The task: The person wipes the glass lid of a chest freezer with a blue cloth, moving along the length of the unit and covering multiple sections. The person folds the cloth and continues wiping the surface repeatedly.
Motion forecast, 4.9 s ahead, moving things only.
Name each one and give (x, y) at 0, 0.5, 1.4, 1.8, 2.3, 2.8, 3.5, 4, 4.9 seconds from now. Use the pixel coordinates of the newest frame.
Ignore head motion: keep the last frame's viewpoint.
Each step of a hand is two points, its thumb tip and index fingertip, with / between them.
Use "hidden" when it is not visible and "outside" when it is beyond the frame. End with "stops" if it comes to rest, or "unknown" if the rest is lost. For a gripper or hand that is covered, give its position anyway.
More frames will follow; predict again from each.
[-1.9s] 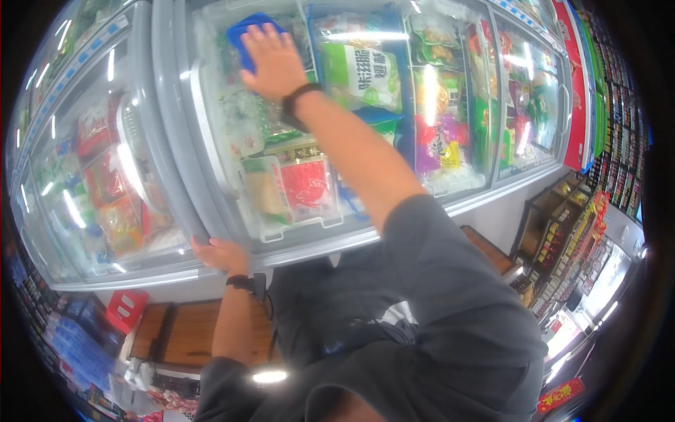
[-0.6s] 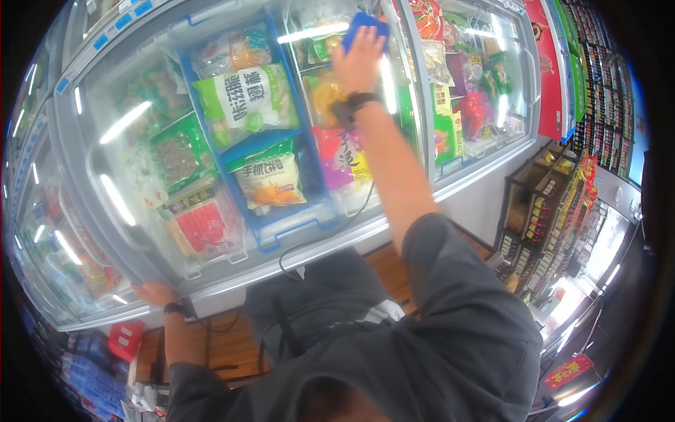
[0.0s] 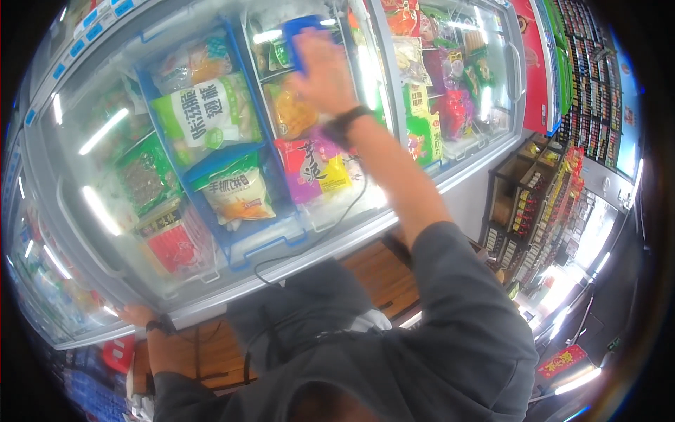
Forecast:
blue cloth: (307, 41) (371, 11) outside (239, 7) (66, 149) (73, 108) (57, 115) (127, 29) outside
left hand: (124, 307)/(115, 305) (128, 309)/(120, 309) (133, 308)/(123, 308) (136, 305)/(124, 307) (141, 299)/(127, 302) (145, 297)/(129, 300) (147, 297)/(130, 299) (142, 300)/(127, 302) (132, 307)/(122, 307)
right hand: (294, 76)/(298, 40) (357, 25)/outside (265, 21)/outside (228, 34)/outside (82, 165)/(64, 150) (82, 122)/(69, 111) (61, 130)/(52, 112) (121, 53)/(126, 23) (215, 10)/outside

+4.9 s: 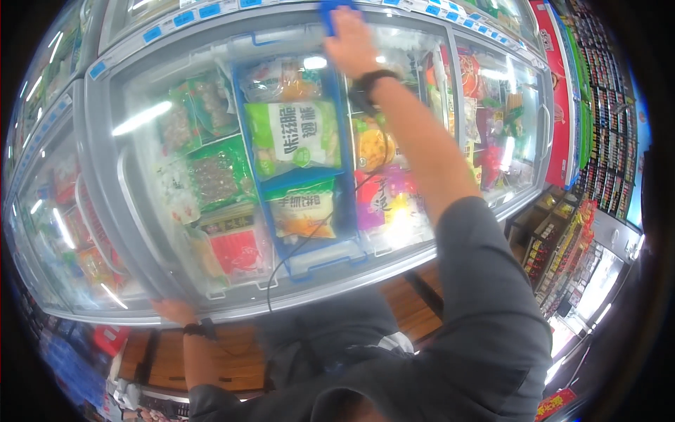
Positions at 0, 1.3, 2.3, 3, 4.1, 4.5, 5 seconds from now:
blue cloth: (337, 18) (446, 40) (425, 43) (401, 178) (356, 244) (346, 38) (324, 277)
right hand: (328, 39)/(335, 12) (436, 51)/(446, 35) (421, 68)/(421, 41) (423, 191)/(399, 184) (375, 254)/(353, 251) (338, 35)/(326, 7) (342, 280)/(317, 284)

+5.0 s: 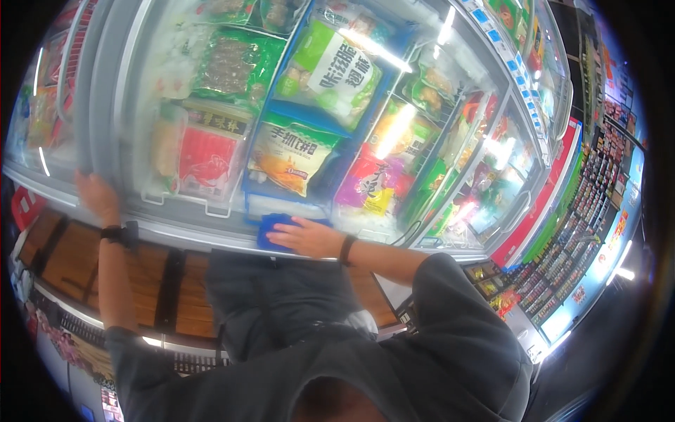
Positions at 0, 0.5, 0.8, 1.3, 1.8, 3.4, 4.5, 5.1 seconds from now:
blue cloth: (280, 232) (396, 0) (286, 73) (248, 92) outside (178, 122) (164, 30) (156, 189)
left hand: (90, 173)/(77, 167) (91, 174)/(78, 167) (94, 173)/(80, 167) (97, 174)/(80, 164) (99, 172)/(82, 166) (107, 169)/(85, 160) (112, 161)/(88, 155) (112, 155)/(90, 150)
right hand: (296, 244)/(271, 236) outside (295, 108)/(285, 79) (274, 121)/(250, 98) outside (200, 147)/(170, 126) (165, 62)/(153, 35) (168, 212)/(146, 199)

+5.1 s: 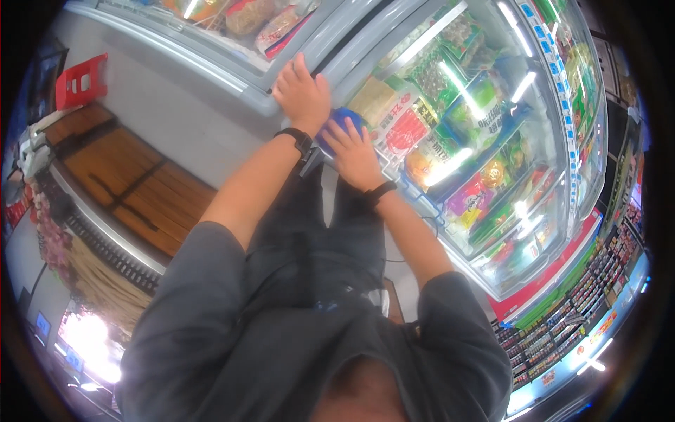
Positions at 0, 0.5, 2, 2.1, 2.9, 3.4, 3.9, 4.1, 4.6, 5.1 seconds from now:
blue cloth: (341, 130) (416, 193) (380, 287) (354, 291) (221, 201) (251, 103) (277, 43) (286, 51) (210, 17) (287, 72)
left hand: (319, 75)/(299, 54) (253, 123)/(261, 120) (342, 263)/(361, 237) (319, 277)/(333, 247) (166, 178)/(168, 173) (146, 151)/(144, 149) (131, 103)/(137, 99) (125, 91)/(132, 88) (115, 45)/(121, 42) (132, 40)/(139, 37)
right hand: (339, 154)/(326, 133) (413, 209)/(405, 193) (412, 263)/(406, 248) (398, 263)/(390, 249) (234, 206)/(235, 183) (269, 105)/(274, 89) (262, 68)/(270, 63) (275, 66)/(284, 67) (203, 37)/(216, 23) (272, 81)/(292, 76)

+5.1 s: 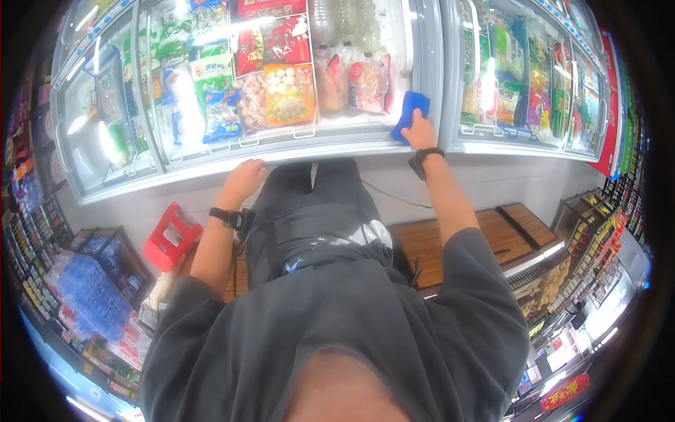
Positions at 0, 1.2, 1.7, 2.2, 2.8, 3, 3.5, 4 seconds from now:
blue cloth: (411, 116) (205, 134) (232, 121) (163, 140) stops
left hand: (262, 170)/(262, 164) (161, 158)/(153, 152) (154, 154)/(151, 147) (151, 119)/(152, 115) (162, 119)/(163, 115) (157, 124)/(161, 120) (188, 156)/(196, 160) (198, 159)/(205, 164)
right hand: (402, 127)/(411, 116) (215, 148)/(206, 129) (235, 138)/(229, 112) (156, 170)/(160, 166) (168, 171)/(173, 167) (172, 149)/(176, 149) (175, 110)/(176, 106) (189, 101)/(188, 100)

